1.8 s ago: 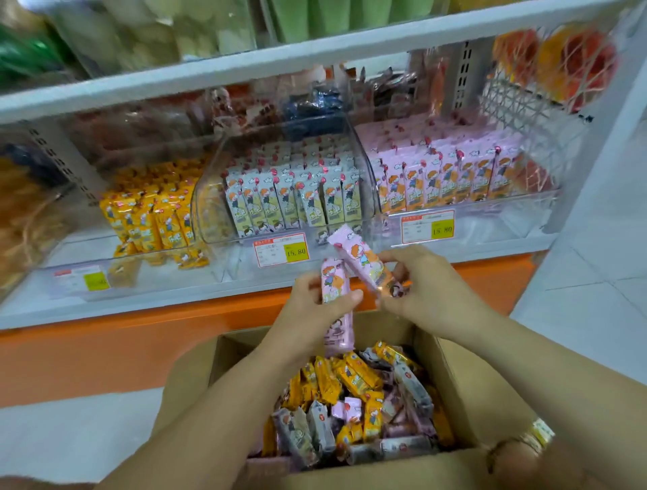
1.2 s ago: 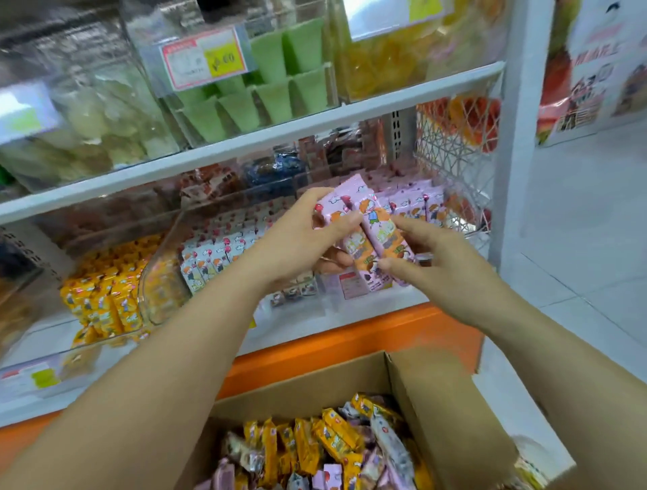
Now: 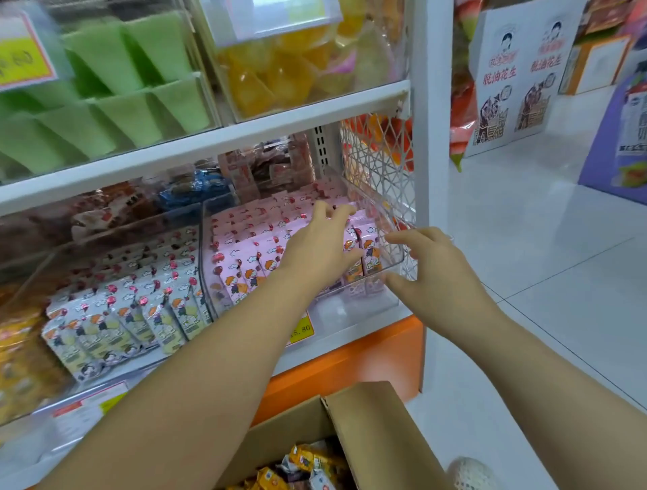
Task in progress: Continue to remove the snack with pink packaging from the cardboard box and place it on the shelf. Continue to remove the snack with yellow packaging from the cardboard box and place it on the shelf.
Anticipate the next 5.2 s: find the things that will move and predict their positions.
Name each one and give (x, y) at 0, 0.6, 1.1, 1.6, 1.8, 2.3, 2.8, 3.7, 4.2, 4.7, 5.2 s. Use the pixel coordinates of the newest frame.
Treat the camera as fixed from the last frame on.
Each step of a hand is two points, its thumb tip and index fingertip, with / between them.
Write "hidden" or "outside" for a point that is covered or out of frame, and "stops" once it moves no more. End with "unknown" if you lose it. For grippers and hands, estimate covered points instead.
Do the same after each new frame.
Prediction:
left hand: (362, 246)/(351, 206) (204, 451)/(217, 434) outside outside outside/(203, 486) (163, 487)/(158, 446) outside/(70, 477) outside outside outside outside
right hand: (381, 266)/(383, 225) (266, 446)/(257, 428) outside/(270, 480) outside/(263, 464) outside/(236, 460) outside/(166, 475) outside outside outside outside outside

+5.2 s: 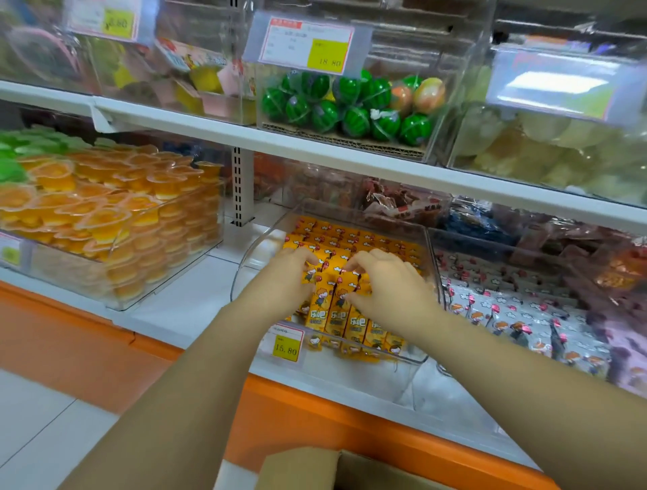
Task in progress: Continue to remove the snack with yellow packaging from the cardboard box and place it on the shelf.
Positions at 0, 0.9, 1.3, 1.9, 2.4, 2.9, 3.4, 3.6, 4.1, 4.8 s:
yellow snack packet: outside outside outside outside outside outside outside (482, 397) (305, 280) (281, 298)
yellow snack packet: hidden outside outside outside outside outside (403, 428) (325, 320) (241, 265) (242, 257)
left hand: (315, 283)/(317, 258) outside outside outside outside outside (447, 430)/(401, 356) (345, 309)/(315, 258) (258, 262)/(220, 216) (261, 262)/(232, 220)
right hand: (340, 286)/(340, 259) outside outside outside outside outside (512, 454)/(528, 402) (441, 359)/(465, 318) (300, 272)/(309, 247) (292, 291)/(271, 288)

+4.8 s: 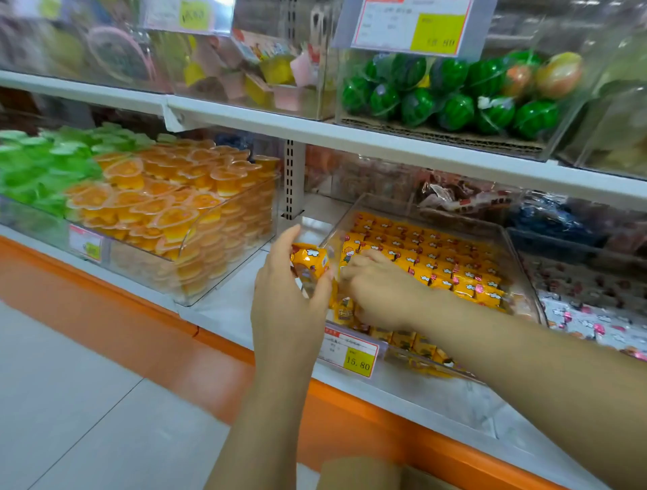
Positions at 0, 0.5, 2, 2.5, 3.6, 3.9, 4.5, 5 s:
yellow snack packet: (346, 303) hidden (365, 297) stops
yellow snack packet: (311, 263) (298, 250) (301, 247) (304, 250) (350, 248) (343, 255) (340, 273) (344, 271)
left hand: (330, 268)/(301, 223) (317, 245)/(271, 201) (326, 252)/(286, 208) (329, 257)/(287, 210) (326, 278)/(318, 245) (323, 281)/(319, 248) (315, 276)/(319, 252) (448, 353)/(463, 333)
right hand: (355, 295)/(332, 290) (354, 321)/(341, 317) (356, 255)/(350, 248) (360, 247)/(350, 244) (350, 238)/(345, 220) (342, 241)/(344, 226) (347, 255)/(348, 234) (471, 382)/(458, 365)

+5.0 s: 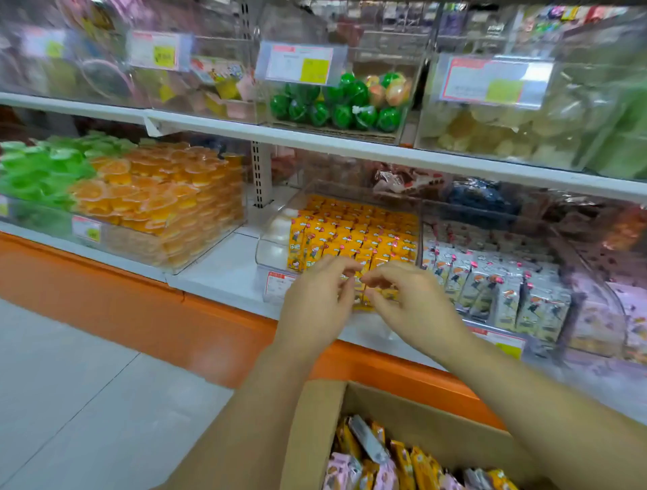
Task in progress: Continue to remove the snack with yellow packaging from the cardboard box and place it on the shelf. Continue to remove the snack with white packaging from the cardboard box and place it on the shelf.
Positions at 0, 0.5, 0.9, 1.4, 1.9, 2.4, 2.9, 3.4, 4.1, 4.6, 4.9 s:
white snack packet: hidden outside outside outside outside outside outside (539, 469) (594, 382) (530, 282) (474, 298)
white snack packet: hidden hidden outside outside outside outside outside (600, 480) outside (562, 275) (497, 301)
left hand: (351, 276)/(362, 264) (429, 441)/(437, 424) (402, 475)/(397, 453) outside/(402, 458) outside/(474, 478) outside outside/(471, 484) (580, 484)/(507, 411) (605, 367)/(585, 307) (546, 268)/(536, 255) (496, 295)/(478, 261)
right hand: (367, 294)/(360, 285) outside outside outside outside outside/(521, 462) outside outside/(612, 484) (623, 407)/outside (625, 356)/(617, 313) (611, 362)/(602, 323)

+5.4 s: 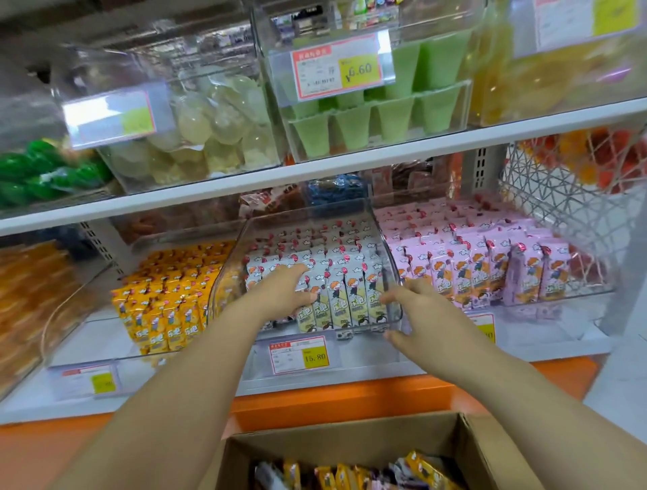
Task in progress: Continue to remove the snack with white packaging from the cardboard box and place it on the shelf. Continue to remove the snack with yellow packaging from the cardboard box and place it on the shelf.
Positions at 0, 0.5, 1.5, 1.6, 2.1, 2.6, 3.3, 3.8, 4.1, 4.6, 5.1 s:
yellow snack packet: (430, 472) (430, 472) (419, 466) (420, 462) (396, 457) (395, 464) (367, 453) (314, 422) (243, 392) (133, 358) (78, 295)
yellow snack packet: outside outside outside outside outside (356, 487) (329, 480) (279, 413) (222, 377) (98, 366) (55, 296)
left hand: (315, 291)/(307, 263) (296, 294)/(292, 265) outside/(294, 467) outside/(301, 476) outside/(332, 478) outside/(349, 476) outside/(326, 473) (279, 412)/(279, 393) (214, 378)/(192, 350) (101, 373)/(67, 328) (7, 347)/outside
right hand: (380, 329)/(373, 292) (377, 323)/(372, 289) outside/(415, 453) outside/(411, 470) outside/(384, 477) (395, 482)/(380, 460) (361, 469)/(343, 464) (294, 413)/(302, 356) (216, 371)/(206, 321) (87, 347)/(93, 320) (43, 286)/(56, 271)

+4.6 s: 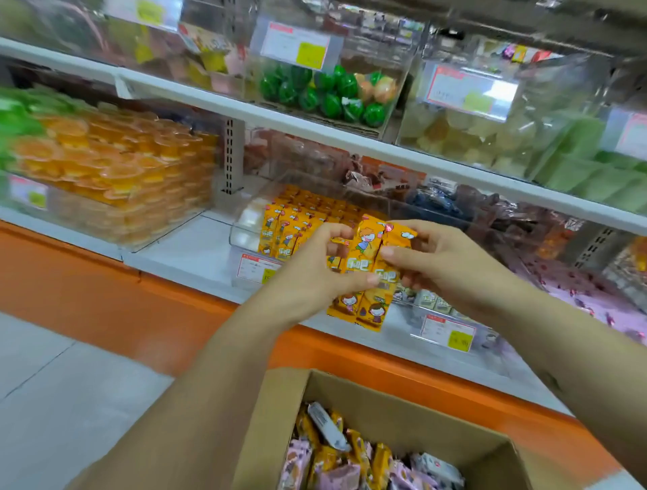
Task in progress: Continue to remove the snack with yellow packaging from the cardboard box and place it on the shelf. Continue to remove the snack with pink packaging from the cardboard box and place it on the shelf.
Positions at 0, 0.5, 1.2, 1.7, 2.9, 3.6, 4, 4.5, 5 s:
yellow snack packet: (384, 275) (299, 200) (278, 226) (274, 237) hidden (299, 248) stops
yellow snack packet: (356, 268) (281, 192) (262, 222) (259, 230) hidden (288, 243) stops
pink snack packet: (339, 478) hidden hidden hidden (354, 474) (372, 483) (455, 441) (567, 421) outside
pink snack packet: (418, 480) (418, 480) (418, 480) (418, 480) (418, 480) (425, 472) (479, 454) (537, 412) (629, 401)
left hand: (384, 276)/(362, 230) (241, 215)/(231, 195) (251, 232)/(245, 214) (250, 232)/(246, 214) (358, 453)/(342, 437) (378, 489)/(371, 476) (449, 450)/(453, 434) (558, 415)/(573, 387) outside/(646, 356)
right hand: (377, 252)/(370, 232) (287, 181)/(293, 173) (263, 217)/(273, 207) (268, 222)/(278, 198) outside/(397, 489) (426, 466)/(426, 451) (488, 445)/(491, 440) (564, 404)/(545, 379) outside

